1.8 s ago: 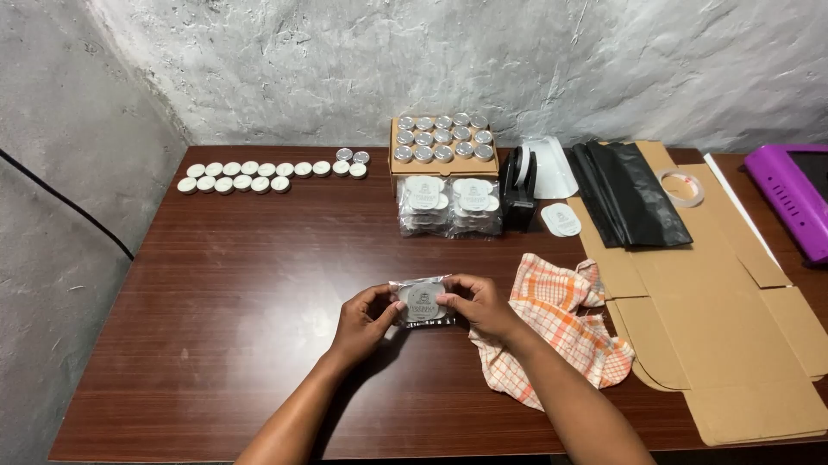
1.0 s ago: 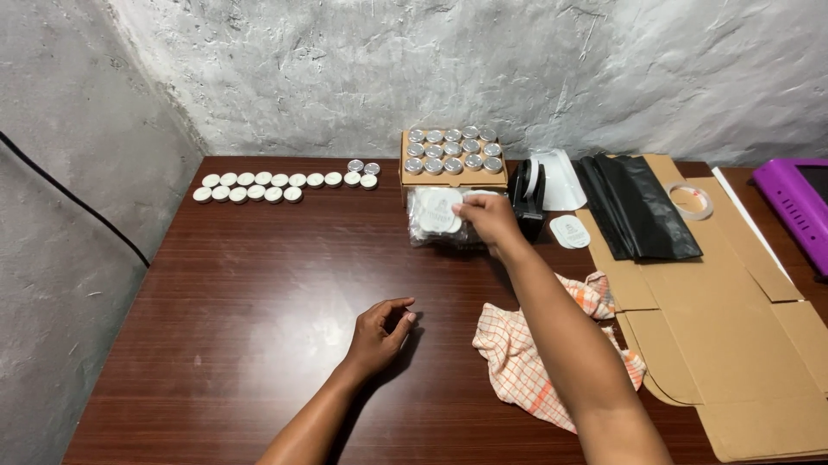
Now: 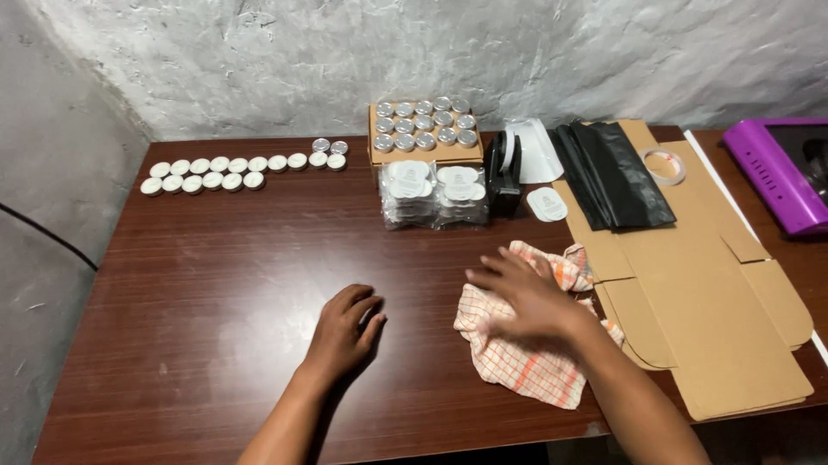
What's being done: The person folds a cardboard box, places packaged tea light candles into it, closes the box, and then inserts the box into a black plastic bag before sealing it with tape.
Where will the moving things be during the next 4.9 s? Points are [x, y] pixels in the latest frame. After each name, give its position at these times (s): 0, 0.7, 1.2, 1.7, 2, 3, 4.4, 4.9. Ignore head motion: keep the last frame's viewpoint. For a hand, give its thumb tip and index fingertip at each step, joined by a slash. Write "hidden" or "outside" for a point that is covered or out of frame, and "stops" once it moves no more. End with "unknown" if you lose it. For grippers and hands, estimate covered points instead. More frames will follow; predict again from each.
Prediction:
orange checkered cloth: [530, 329] [555, 345] [552, 345] [561, 341] stops
foldable cardboard mailer box: [692, 284] [692, 284] [692, 284] [688, 281] [686, 276] [698, 272] [708, 301] [717, 322]
left hand: [383, 313]/[381, 299] [367, 312]/[349, 285] [357, 305]/[328, 278] [425, 292]/[421, 281] [514, 304]/[519, 265] [643, 257]/[624, 225] [672, 323]/[647, 298] [647, 377]/[657, 361]
right hand: [477, 331]/[468, 279] [515, 317]/[538, 293] [563, 314]/[564, 291] [740, 376]/[796, 395] [756, 368]/[799, 389] [778, 363]/[800, 345] unknown

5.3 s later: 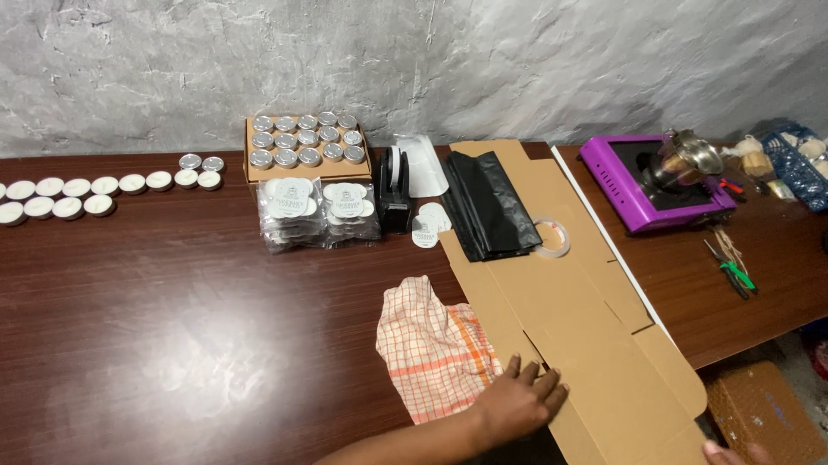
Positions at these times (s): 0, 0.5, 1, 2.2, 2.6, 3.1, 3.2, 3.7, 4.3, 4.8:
orange checkered cloth: [433, 351] [433, 351] [433, 351] [433, 351] [433, 351] [455, 375] [461, 370] [471, 358] [484, 342] [484, 342]
foldable cardboard mailer box: [576, 342] [574, 353] [579, 362] [619, 391] [664, 374] [624, 329] [617, 321] [582, 280] [300, 344] [211, 371]
left hand: [551, 403]/[564, 384] [543, 419]/[563, 401] [565, 452]/[580, 433] outside outside/[605, 434] [496, 427]/[494, 351] [489, 379]/[486, 336] [471, 307]/[470, 273] [171, 430]/[163, 400] outside/[81, 444]

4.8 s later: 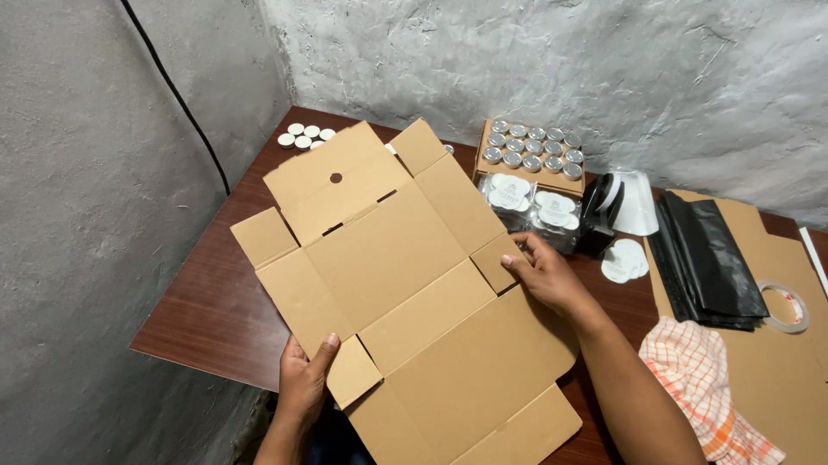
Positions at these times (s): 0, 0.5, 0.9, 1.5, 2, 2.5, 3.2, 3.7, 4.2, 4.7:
foldable cardboard mailer box: [417, 304] [403, 314] [405, 317] [451, 353] [417, 379] [375, 347] [376, 263] [392, 270] [393, 275] [386, 277]
left hand: [335, 336]/[325, 314] [328, 321]/[317, 303] [324, 327]/[276, 305] [337, 292]/[302, 255] [367, 282]/[364, 272] [276, 270]/[270, 265] [220, 267]/[215, 262] [299, 320]/[290, 319] [289, 337]/[288, 320] [302, 413]/[316, 399]
right hand: [505, 257]/[502, 247] [484, 279]/[483, 269] [490, 273]/[487, 258] [511, 247]/[493, 228] [481, 283]/[474, 250] [578, 359]/[554, 332] [504, 284]/[500, 277] [474, 203]/[476, 180] [493, 301]/[498, 285] [520, 360]/[500, 328]

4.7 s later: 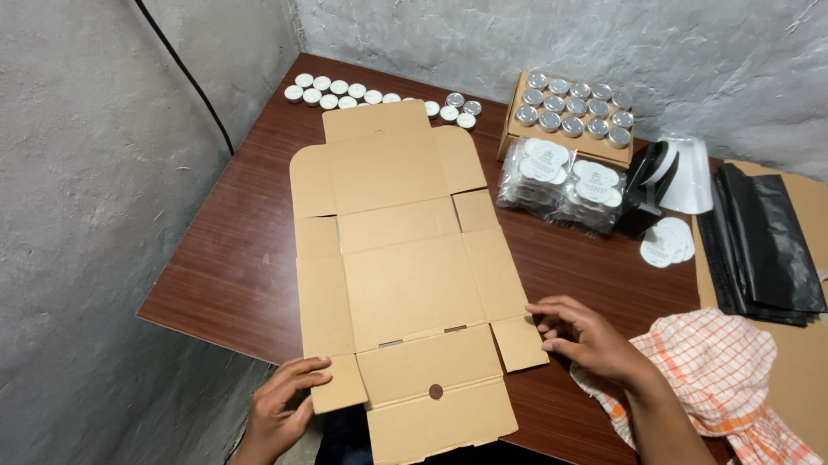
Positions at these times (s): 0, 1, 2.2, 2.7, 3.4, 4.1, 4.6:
foldable cardboard mailer box: [404, 252] [407, 257] [413, 252] [415, 250] stops
left hand: [315, 390]/[328, 377] [351, 363]/[347, 353] [383, 362]/[396, 342] [392, 419]/[391, 353] [379, 350]/[358, 346] [386, 356]/[379, 325] [378, 345]/[380, 358]
right hand: [545, 346]/[525, 311] [542, 319]/[529, 312] [514, 398]/[495, 325] [516, 413]/[492, 323] [507, 327]/[511, 284] [489, 338]/[491, 309] [510, 335]/[483, 331]

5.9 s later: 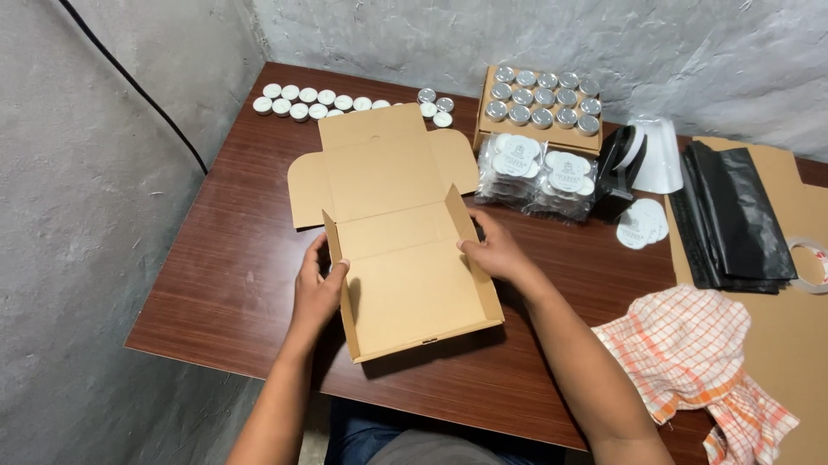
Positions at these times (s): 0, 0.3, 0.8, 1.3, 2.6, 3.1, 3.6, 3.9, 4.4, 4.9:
bagged tea light pack: [515, 155] [515, 155] [515, 155] [515, 155] [509, 161] [422, 271] [387, 340] stops
foldable cardboard mailer box: [395, 252] [401, 258] [403, 268] [402, 265] [398, 258] [402, 261] [399, 266] [398, 266] [399, 262] [396, 254]
left hand: [347, 267]/[323, 236] [342, 261]/[357, 252] [340, 265]/[362, 288] [337, 269]/[361, 267] stops
right hand: [458, 254]/[459, 216] [467, 259]/[454, 236] [452, 263]/[457, 259] [495, 207]/[495, 199] [522, 151]/[528, 140] [435, 257]/[429, 239] [404, 331]/[398, 322] [402, 326]/[403, 312] [465, 225]/[459, 223] [569, 182]/[581, 152]

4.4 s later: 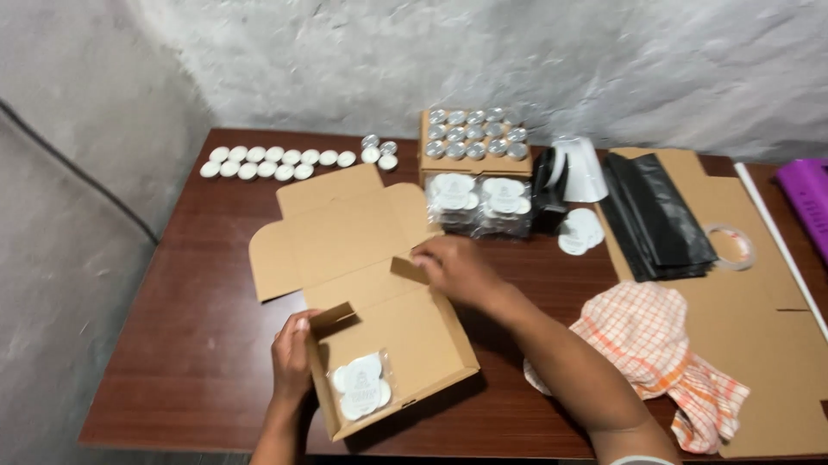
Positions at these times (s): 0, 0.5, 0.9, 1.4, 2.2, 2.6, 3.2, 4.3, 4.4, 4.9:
bagged tea light pack: [506, 196] [501, 194] [501, 197] [501, 205] [414, 352] [425, 365] stops
bagged tea light pack: [453, 192] [453, 192] [453, 192] [453, 192] [453, 192] [453, 192] [453, 192] [452, 205] [453, 212] [376, 295]
right hand: [418, 258]/[413, 257] [509, 204]/[515, 175] [504, 212]/[514, 177] [509, 199]/[507, 187] [426, 342]/[425, 327] [441, 355]/[439, 348] [467, 209]/[470, 198] [454, 216]/[467, 189] [458, 209]/[463, 193] [387, 295]/[381, 270]

